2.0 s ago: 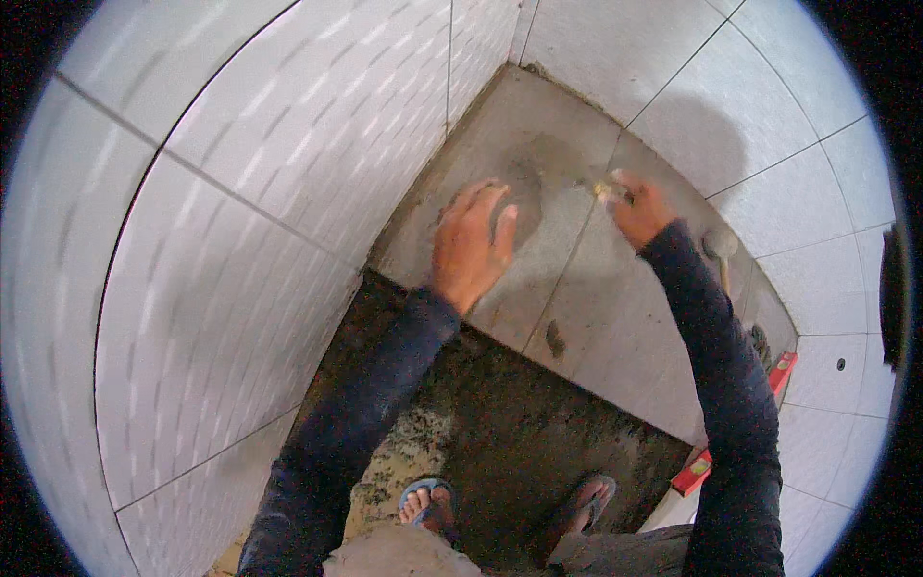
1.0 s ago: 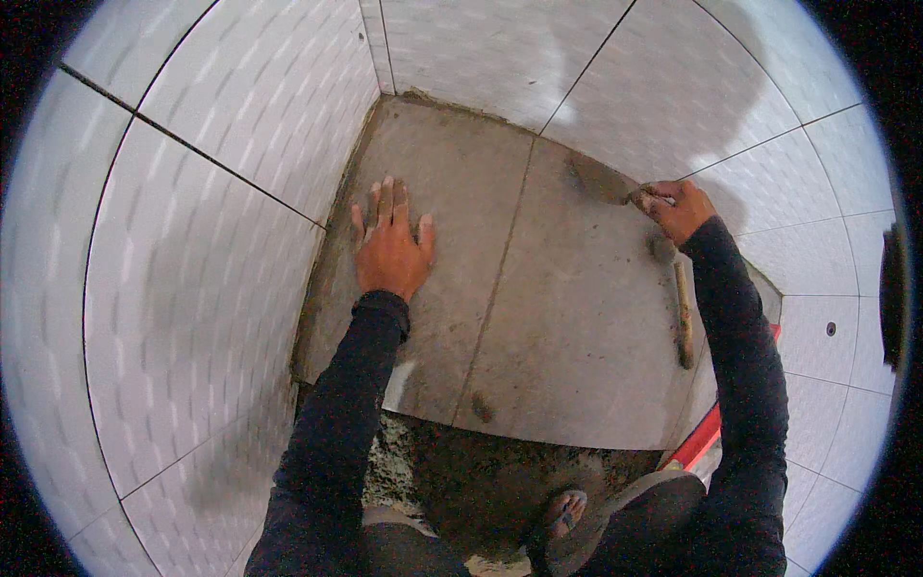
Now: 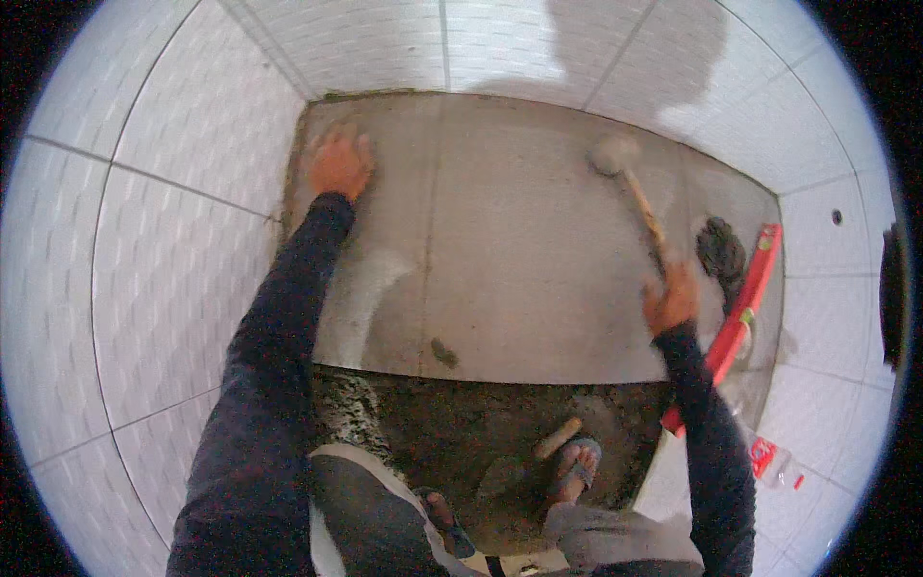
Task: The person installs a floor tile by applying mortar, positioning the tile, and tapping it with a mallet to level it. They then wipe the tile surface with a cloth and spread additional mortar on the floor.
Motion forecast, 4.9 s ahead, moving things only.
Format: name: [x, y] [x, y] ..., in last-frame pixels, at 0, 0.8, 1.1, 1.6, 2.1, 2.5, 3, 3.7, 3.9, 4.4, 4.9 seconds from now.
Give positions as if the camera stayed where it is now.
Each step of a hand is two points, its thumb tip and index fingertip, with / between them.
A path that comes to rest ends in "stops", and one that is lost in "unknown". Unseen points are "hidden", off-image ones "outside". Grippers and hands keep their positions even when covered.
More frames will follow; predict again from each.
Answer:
metal trowel with wooden handle: [526, 462] [526, 462] [526, 462] [526, 462] [526, 462] [526, 462] [526, 462] [581, 313] [532, 125] [467, 100] [397, 104]
rubber mallet with wooden handle: [639, 199] [413, 131] [412, 125] [404, 125] [402, 122] [403, 123] [591, 178] [581, 168] stops
right hand: [641, 293]/[662, 266] [423, 163]/[440, 176] [425, 164]/[443, 177] [419, 159]/[440, 170] [418, 159]/[438, 169] [426, 162]/[445, 172] [604, 219]/[618, 204] [625, 343]/[609, 321] [579, 152]/[583, 138] [499, 105]/[513, 94] [416, 110]/[431, 96]

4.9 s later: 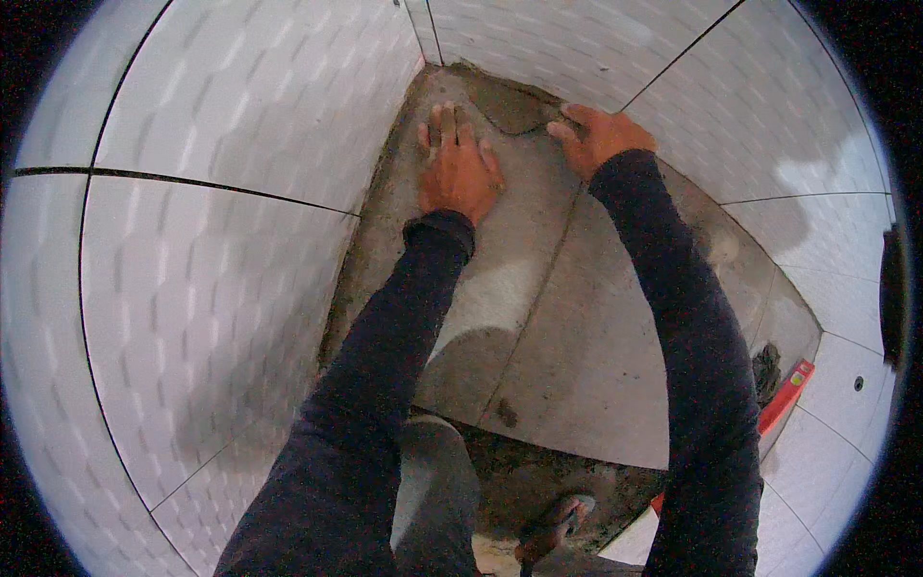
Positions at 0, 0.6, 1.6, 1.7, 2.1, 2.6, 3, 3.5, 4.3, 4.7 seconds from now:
metal trowel with wooden handle: [537, 115] [611, 345] [495, 104] [504, 105] [630, 186] [589, 141] [615, 311] [468, 90] [418, 156] [357, 344]
left hand: [486, 146]/[461, 117] [477, 154]/[454, 112] [480, 155]/[454, 113] [474, 154]/[449, 114] [479, 155]/[456, 115] [469, 151]/[448, 114] [471, 157]/[452, 117] [482, 153]/[458, 124] [482, 302]/[475, 287] [415, 446]/[399, 439]
right hand: [551, 127]/[569, 112] [660, 359]/[656, 332] [521, 129]/[529, 109] [528, 120]/[537, 104] [666, 204]/[664, 189] [620, 171]/[628, 153] [657, 351]/[652, 325] [489, 92]/[501, 79] [471, 145]/[470, 117] [426, 322]/[421, 286]

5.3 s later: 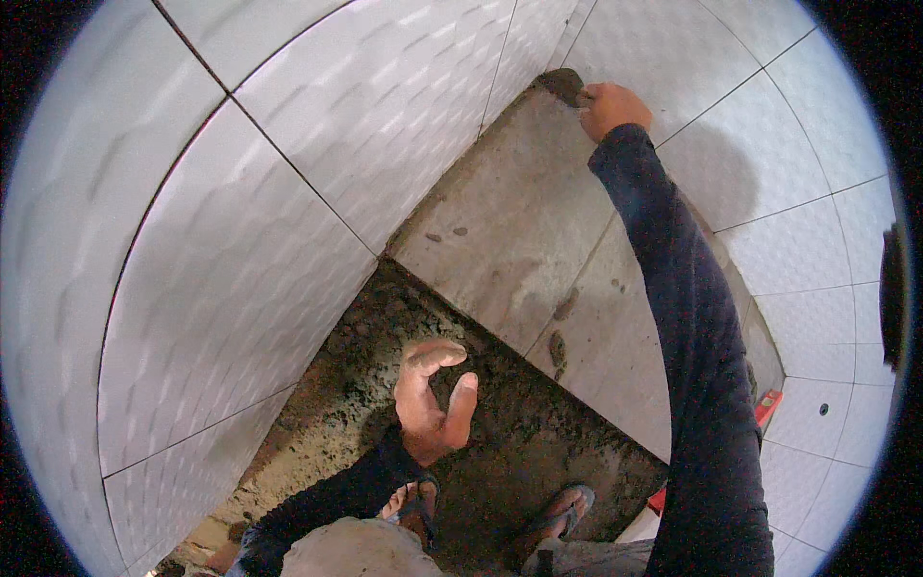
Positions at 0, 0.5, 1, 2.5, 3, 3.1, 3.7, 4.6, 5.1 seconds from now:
metal trowel with wooden handle: [574, 94] [570, 124] [439, 302] [750, 319] [631, 397] [621, 412] [560, 460] stops
rubber mallet with wooden handle: [702, 279] [702, 279] [702, 279] [702, 279] [702, 279] [702, 279] [687, 275] [500, 464] [481, 493]
left hand: [466, 378]/[456, 357] [484, 372]/[470, 353] [484, 384]/[477, 367] [517, 242]/[513, 206] [506, 330]/[522, 255] [506, 330]/[521, 254] [486, 325]/[501, 250] [502, 335]/[516, 250] [496, 330]/[510, 253]
right hand: [586, 112]/[589, 100] [581, 143]/[590, 133] [475, 306]/[480, 291] [751, 345]/[753, 336] [636, 436]/[646, 411] [624, 447]/[632, 420] [665, 313]/[682, 307] [483, 458]/[486, 445] [470, 489]/[462, 478]

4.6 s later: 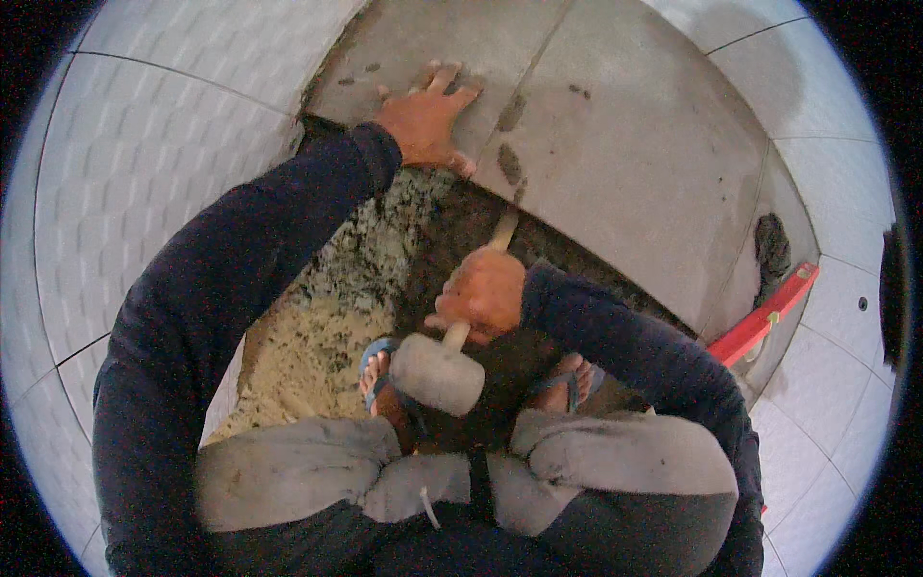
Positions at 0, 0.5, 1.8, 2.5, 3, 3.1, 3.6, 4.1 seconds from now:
rubber mallet with wooden handle: [461, 325] [442, 362] [490, 335] [487, 314] [453, 416] [453, 405] [494, 340] [486, 353]
left hand: [469, 175]/[474, 82] [462, 171]/[466, 85] [452, 178]/[467, 103] [455, 176]/[468, 99] [467, 183]/[477, 106] [466, 179]/[473, 107] [453, 135]/[464, 100] [449, 127]/[464, 91]
right hand: [460, 324]/[460, 307] [445, 362]/[434, 347] [482, 353]/[471, 339] [487, 315]/[478, 297] [466, 413]/[445, 399] [463, 408]/[447, 393] [483, 358]/[490, 341] [562, 339]/[571, 321]

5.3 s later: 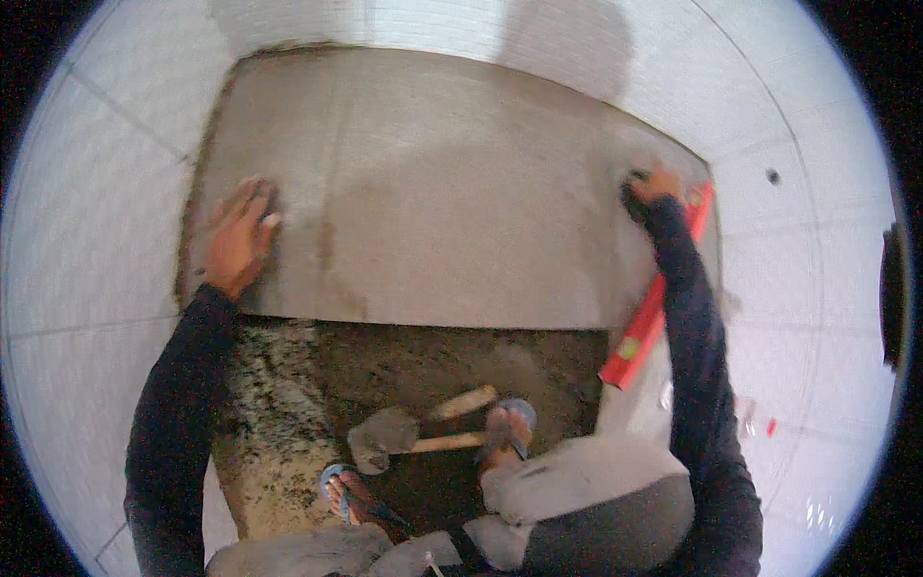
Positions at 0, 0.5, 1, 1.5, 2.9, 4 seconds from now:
dark grey cloth: [637, 196] [573, 148] outside [312, 51] [381, 86] [275, 78]
left hand: [275, 218]/[273, 187] [287, 140]/[278, 119] [291, 137]/[279, 116] [288, 140]/[275, 116] [288, 145]/[276, 121] [286, 142]/[270, 123]
right hand: [633, 182]/[649, 171] [600, 120]/[595, 111] outside [306, 64]/[308, 56] [413, 60]/[418, 57] [298, 65]/[307, 53]

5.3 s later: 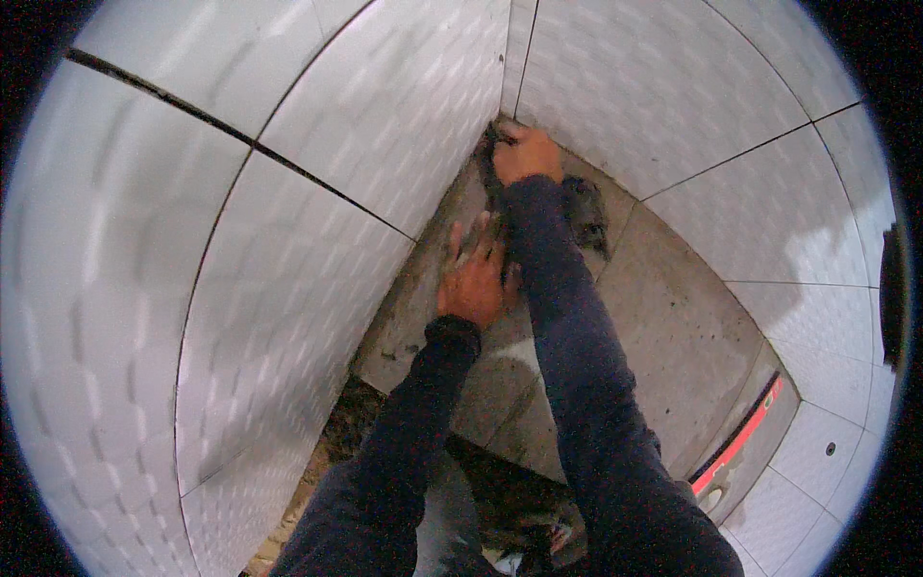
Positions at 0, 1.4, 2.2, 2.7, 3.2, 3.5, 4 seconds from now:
dark grey cloth: [555, 195] [543, 188] [523, 178] [454, 304] [469, 314] [449, 277] [377, 474]
left hand: [513, 269]/[503, 227] [520, 260]/[514, 224] [391, 477]/[387, 458] [377, 483]/[367, 460] [352, 502]/[332, 482] [347, 499]/[329, 475] [322, 503]/[302, 484]
right hand: [514, 145]/[522, 134] [503, 122]/[507, 116] [502, 154]/[511, 136] [406, 296]/[407, 274] [487, 241]/[466, 229] [422, 222]/[445, 198] [367, 451]/[362, 433]

